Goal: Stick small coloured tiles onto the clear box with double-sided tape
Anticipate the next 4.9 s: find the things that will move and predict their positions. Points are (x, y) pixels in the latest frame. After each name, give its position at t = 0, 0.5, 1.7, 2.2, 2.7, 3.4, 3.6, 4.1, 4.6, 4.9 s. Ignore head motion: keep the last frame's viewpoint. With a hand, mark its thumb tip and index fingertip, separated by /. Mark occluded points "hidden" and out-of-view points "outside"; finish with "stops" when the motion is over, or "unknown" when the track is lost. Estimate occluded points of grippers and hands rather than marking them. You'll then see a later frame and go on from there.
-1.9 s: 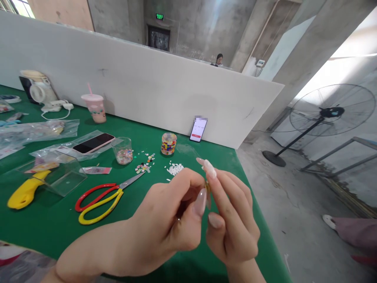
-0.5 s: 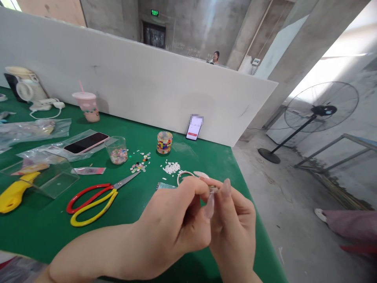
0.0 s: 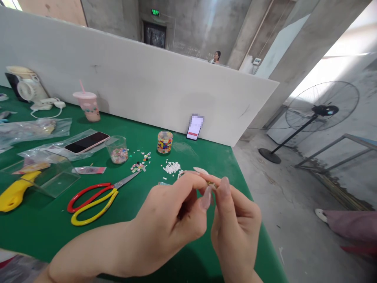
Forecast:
clear box with mosaic tiles: (164, 185) (164, 185) (164, 185) (164, 185) (164, 185) (164, 185) (164, 185) (164, 185) (169, 224) (179, 241)
white double-sided tape roll: (186, 178) (186, 179) (195, 179) (185, 181) (180, 182) (195, 185) (194, 185) (196, 185) (191, 184) (192, 187)
small yellow tile: (211, 186) (212, 192) hidden hidden (176, 172) (190, 184) (191, 185) (193, 188) (178, 193) (172, 195)
left hand: (199, 193)/(209, 202) (199, 196)/(211, 205) (184, 174)/(189, 180) (172, 157)/(170, 157) (174, 170)/(170, 168) (190, 182)/(190, 178) (193, 185)/(192, 179) (191, 186)/(191, 189) (180, 193)/(178, 192) (173, 195)/(173, 193)
right hand: (216, 185)/(202, 176) (219, 182)/(200, 185) (219, 160)/(206, 167) (179, 166)/(177, 167) (175, 170)/(173, 173) (192, 182)/(189, 181) (195, 182)/(192, 182) (201, 181)/(191, 182) (181, 188)/(178, 198) (178, 189)/(184, 205)

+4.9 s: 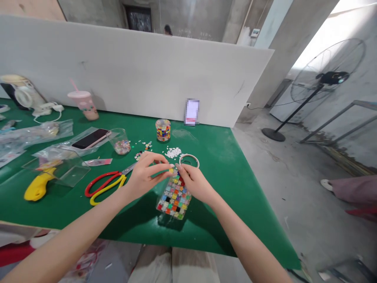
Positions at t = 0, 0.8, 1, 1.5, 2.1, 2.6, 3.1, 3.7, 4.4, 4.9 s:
left hand: (171, 170)/(172, 169) (168, 169)/(169, 167) (167, 170)/(168, 169) (160, 165)/(159, 170) (168, 168)/(158, 178) (168, 169)/(157, 177) (170, 170)/(157, 180) (163, 161)/(158, 173) (173, 169)/(169, 175) (175, 171)/(168, 176)
right hand: (176, 165)/(183, 179) (169, 161)/(175, 175) (169, 161)/(177, 175) (169, 163)/(176, 174) (168, 163)/(175, 174) (166, 163)/(173, 175) (165, 162)/(173, 175) (167, 159)/(170, 171) (186, 160)/(176, 172) (174, 169)/(172, 173)

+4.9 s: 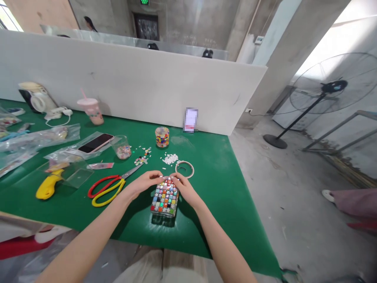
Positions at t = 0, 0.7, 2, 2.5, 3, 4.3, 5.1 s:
clear box with mosaic tiles: (166, 198) (166, 196) (164, 206) (158, 195) (167, 199) (175, 190) (175, 190)
white double-sided tape roll: (184, 169) (185, 170) (181, 176) (181, 174) (179, 173) (193, 171) (193, 137)
left hand: (169, 179)/(163, 183) (161, 176)/(165, 174) (163, 169)/(161, 183) unknown
right hand: (169, 176)/(168, 179) (174, 176)/(170, 179) (169, 169)/(169, 191) (193, 170)/(176, 174) (198, 165)/(183, 174) (182, 170)/(183, 166) (209, 134)/(204, 141)

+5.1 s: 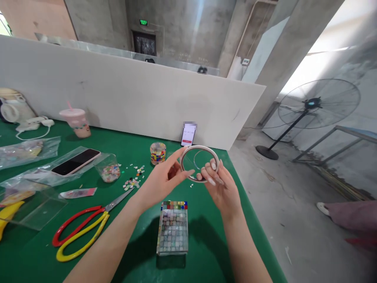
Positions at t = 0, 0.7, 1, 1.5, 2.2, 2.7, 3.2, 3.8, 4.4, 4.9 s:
clear box with mosaic tiles: (173, 229) (173, 229) (173, 229) (173, 229) (173, 232) (165, 238) (163, 247) (156, 248) (157, 250) (157, 255)
white double-sided tape roll: (200, 164) (197, 170) (214, 165) (234, 175) (212, 233) (203, 202) (200, 226) (184, 187) (212, 205) (206, 202)
left hand: (189, 169)/(187, 149) (181, 164)/(185, 150) (186, 168)/(178, 178) (173, 278)/(183, 203) (176, 258)/(171, 202) (168, 259)/(168, 210) (162, 265)/(165, 215) (156, 261)/(158, 214) stops
right hand: (220, 161)/(214, 171) (215, 160)/(203, 179) (222, 155)/(214, 169) (232, 161)/(230, 171) (190, 246)/(193, 242) (185, 210)/(189, 206) (188, 218)/(190, 222) (178, 181)/(175, 179) (189, 221)/(203, 191) (190, 238)/(192, 186)

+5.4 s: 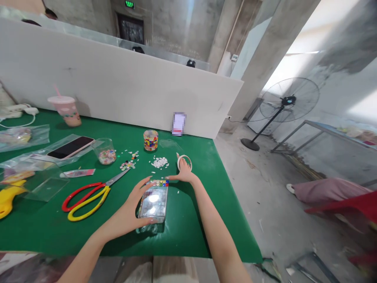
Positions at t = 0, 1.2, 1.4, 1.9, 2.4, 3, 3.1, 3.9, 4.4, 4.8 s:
clear box with mosaic tiles: (154, 202) (156, 201) (156, 201) (165, 194) stops
white double-sided tape roll: (184, 164) (199, 162) (193, 160) (187, 155) (196, 163) (187, 167) (188, 165) (183, 158) (181, 165) (184, 159)
left hand: (154, 215)/(155, 184) (156, 213)/(153, 185) (157, 213)/(154, 185) (138, 181)/(141, 178) (149, 160)/(152, 164) (166, 165)/(166, 162) (170, 157)/(172, 154) (180, 162)/(188, 140) (176, 155)/(174, 168) (167, 158)/(163, 170)
right hand: (170, 180)/(176, 158) (187, 163)/(192, 154) (180, 162)/(184, 153) (174, 156)/(179, 149) (188, 161)/(188, 157) (190, 167)/(183, 174) (190, 170)/(183, 178) (182, 170)/(181, 182) (196, 162)/(190, 168) (195, 169)/(189, 165)

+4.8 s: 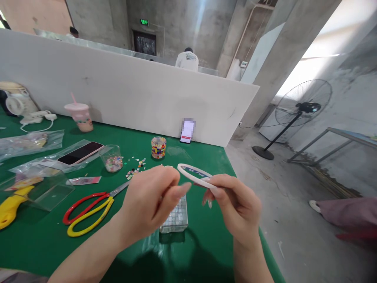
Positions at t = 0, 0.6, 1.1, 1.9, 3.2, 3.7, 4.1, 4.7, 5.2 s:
left hand: (179, 177)/(172, 192) (186, 173)/(178, 190) (186, 174)/(175, 188) (140, 173)/(134, 173) (141, 170)/(137, 168) (141, 171)/(137, 169) (142, 170)/(140, 168) (177, 160)/(173, 174) (184, 160)/(186, 165)
right hand: (212, 189)/(205, 185) (199, 184)/(192, 182) (196, 179)/(192, 188) (205, 176)/(200, 183) (206, 174)/(203, 186) (206, 175)/(204, 187) (206, 176)/(204, 188) (207, 183)/(201, 185) (206, 180)/(200, 182)

